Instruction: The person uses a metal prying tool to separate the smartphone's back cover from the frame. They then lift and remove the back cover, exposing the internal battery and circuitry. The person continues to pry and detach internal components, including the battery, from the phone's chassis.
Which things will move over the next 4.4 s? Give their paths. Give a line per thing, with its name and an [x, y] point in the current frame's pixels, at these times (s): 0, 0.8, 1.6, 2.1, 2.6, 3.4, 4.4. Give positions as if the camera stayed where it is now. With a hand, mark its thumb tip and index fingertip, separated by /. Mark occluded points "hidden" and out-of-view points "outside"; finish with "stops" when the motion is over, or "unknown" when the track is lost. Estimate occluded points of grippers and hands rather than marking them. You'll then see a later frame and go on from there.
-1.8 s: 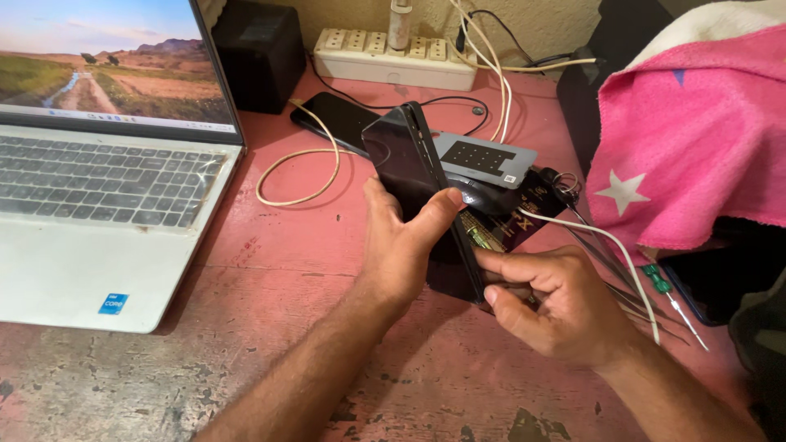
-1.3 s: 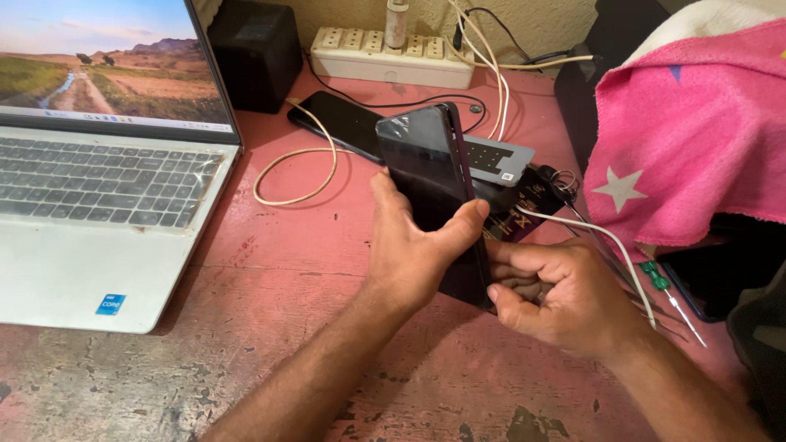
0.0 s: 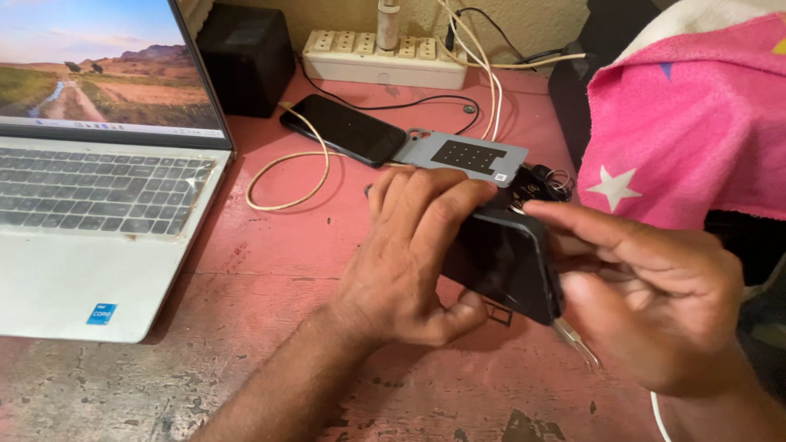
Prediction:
black smartphone with exposed battery: [473, 252] [475, 245] [469, 204] [423, 216] stops
left hand: [478, 298]/[483, 186] [474, 285]/[511, 182] [451, 218]/[385, 151] [428, 196]/[347, 148] [432, 198]/[346, 151] [440, 204]/[358, 140] [440, 206]/[363, 133]
right hand: [582, 276]/[561, 217] [550, 268]/[536, 220] [567, 230]/[573, 192] [508, 275]/[499, 230] [498, 277]/[495, 238] [500, 288]/[475, 254] [508, 283]/[490, 263]

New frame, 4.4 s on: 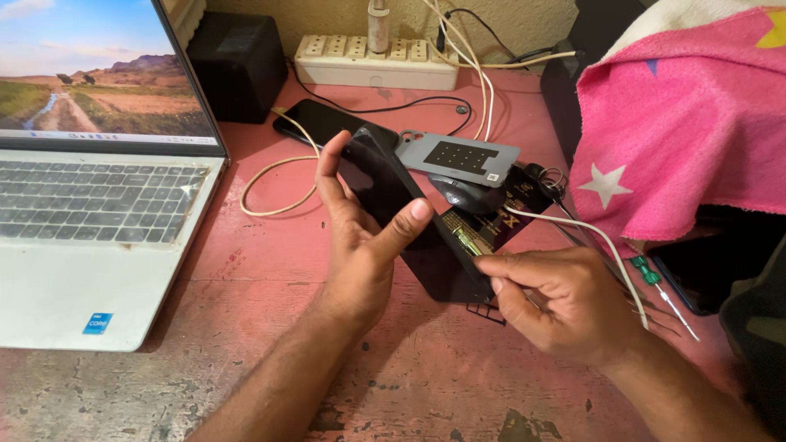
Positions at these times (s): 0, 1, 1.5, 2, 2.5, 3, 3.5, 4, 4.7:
black smartphone with exposed battery: [414, 217] [475, 206] [480, 213] [438, 227] [414, 238] [417, 247] [422, 248] [435, 248] [437, 240]
left hand: [425, 207]/[349, 136] [420, 212]/[408, 131] [418, 208]/[430, 166] [468, 229]/[384, 169] [372, 186]/[419, 215] [385, 201]/[479, 197] [389, 213]/[454, 223] [414, 218]/[449, 221] [438, 212]/[388, 173]
right hand: [498, 281]/[479, 262] [541, 227]/[513, 217] [543, 212]/[516, 215] [500, 271]/[485, 230] [451, 320]/[450, 251] [447, 364]/[446, 331] [453, 377]/[428, 317] [443, 366]/[459, 337] [459, 334]/[475, 298]

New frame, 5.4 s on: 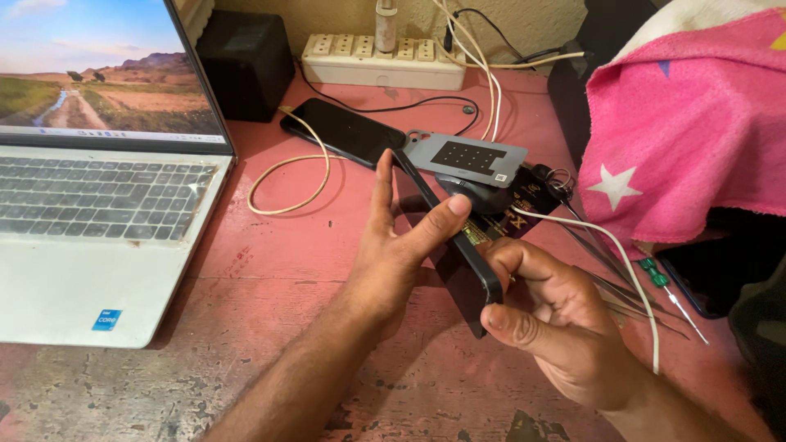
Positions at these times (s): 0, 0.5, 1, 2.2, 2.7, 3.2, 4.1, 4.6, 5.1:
black smartphone with exposed battery: [447, 239] [482, 218] [474, 234] [457, 226] [459, 226] [457, 222] [454, 191] [444, 207] [484, 228]
left hand: [459, 201]/[380, 158] [512, 344]/[390, 157] [508, 345]/[416, 148] [497, 312]/[421, 157] [494, 311]/[427, 161] [496, 320]/[427, 159] [505, 278]/[377, 135] [490, 286]/[391, 142] [510, 330]/[452, 149]
right hand: [488, 313]/[493, 300] [556, 259]/[529, 222] [526, 287]/[502, 257] [518, 256]/[517, 221] [526, 255]/[515, 218] [527, 258]/[500, 217] [534, 257]/[524, 210] [504, 301]/[490, 237] [520, 265]/[532, 193]

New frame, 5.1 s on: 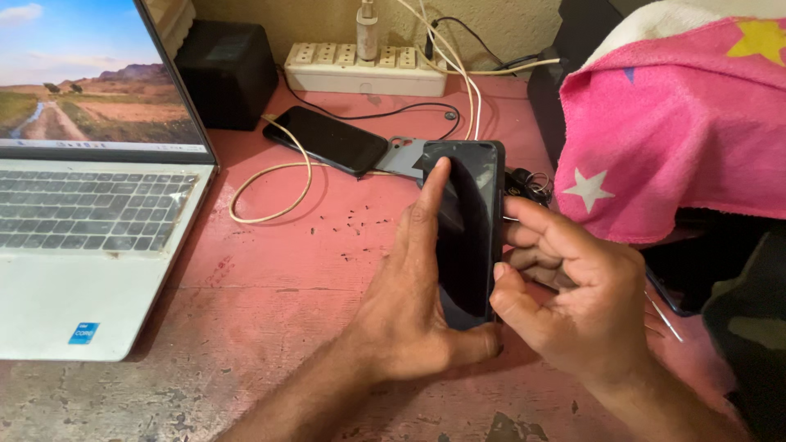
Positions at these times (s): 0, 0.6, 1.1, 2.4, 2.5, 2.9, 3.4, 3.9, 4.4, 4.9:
black smartphone with exposed battery: [464, 233] [499, 246] [509, 252] [492, 221] [468, 231] [440, 224] [456, 241] [457, 267] [451, 281] [454, 208]
left hand: [491, 333]/[430, 157] [511, 348]/[457, 178] [501, 349]/[461, 177] [485, 313]/[445, 195] [472, 317]/[472, 209] [414, 308]/[472, 223] [434, 322]/[482, 226] [386, 232]/[469, 268] [394, 204]/[494, 260] [365, 194]/[410, 177]
right hand: [501, 269]/[510, 199] [550, 232]/[564, 159] [561, 228]/[563, 163] [579, 212]/[582, 145] [554, 236]/[548, 170] [476, 309]/[491, 212] [490, 266]/[500, 194] [491, 272]/[530, 170] [532, 256]/[520, 183] [554, 218]/[551, 198]

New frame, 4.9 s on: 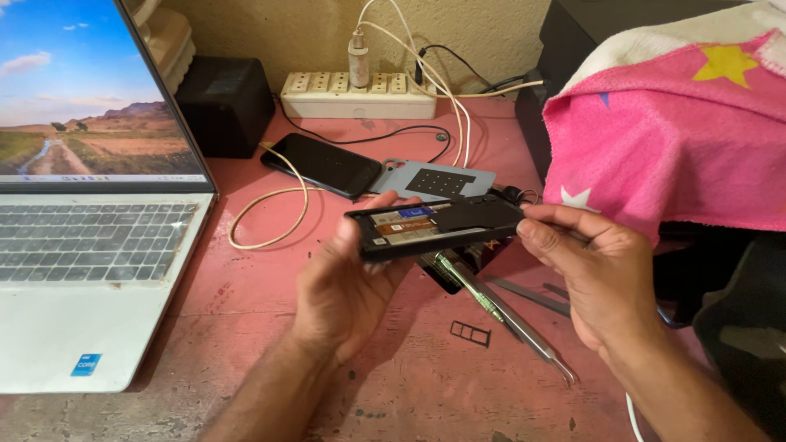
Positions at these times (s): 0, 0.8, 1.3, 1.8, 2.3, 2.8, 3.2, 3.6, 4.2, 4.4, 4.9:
black smartphone with exposed battery: [436, 226] [395, 238] [404, 234] [404, 241] [406, 243] [399, 237] [399, 237] [395, 239] [412, 245] [410, 248] [406, 258]
left hand: [346, 218]/[392, 198] [384, 227]/[319, 203] [413, 239]/[323, 171] [426, 256]/[330, 165] [427, 256]/[331, 165] [406, 244]/[329, 165] [403, 240]/[326, 168] [401, 242]/[326, 171] [441, 274]/[352, 161] [440, 276]/[351, 164] [421, 254]/[359, 167]
right hand: [534, 231]/[531, 212] [479, 279]/[471, 262] [486, 302]/[469, 272] [477, 322]/[444, 274] [484, 327]/[448, 281] [472, 319]/[433, 263] [472, 318]/[439, 262] [469, 324]/[434, 270] [477, 329]/[449, 264] [476, 332]/[445, 263] [460, 321]/[438, 282]

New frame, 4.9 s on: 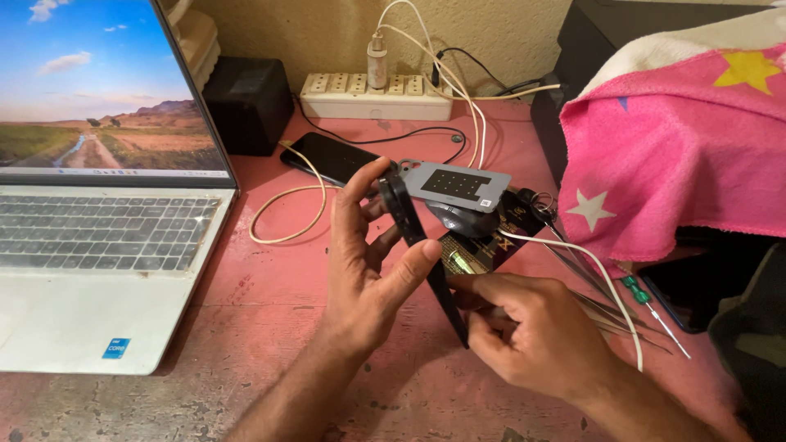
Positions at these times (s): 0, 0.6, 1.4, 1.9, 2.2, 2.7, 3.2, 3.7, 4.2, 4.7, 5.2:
black smartphone with exposed battery: [424, 255] [438, 264] [454, 268] [458, 271] [457, 269] [462, 291] [463, 294] [461, 294] [442, 276] [446, 265] [424, 262]
left hand: [441, 250]/[382, 165] [440, 303]/[392, 202] [438, 316]/[402, 179] [433, 330]/[414, 205] [434, 329]/[419, 205] [439, 341]/[436, 211] [438, 344]/[439, 209] [433, 338]/[438, 209] [405, 301]/[408, 188] [406, 264]/[404, 173] [392, 207]/[388, 181]
right hand: [474, 318]/[454, 279] [453, 359]/[464, 240] [470, 352]/[490, 248] [465, 351]/[498, 237] [466, 356]/[489, 238] [516, 281]/[504, 257] [512, 281]/[502, 254] [510, 280]/[504, 262] [511, 279]/[491, 264] [515, 267]/[496, 253] [471, 311]/[446, 284]

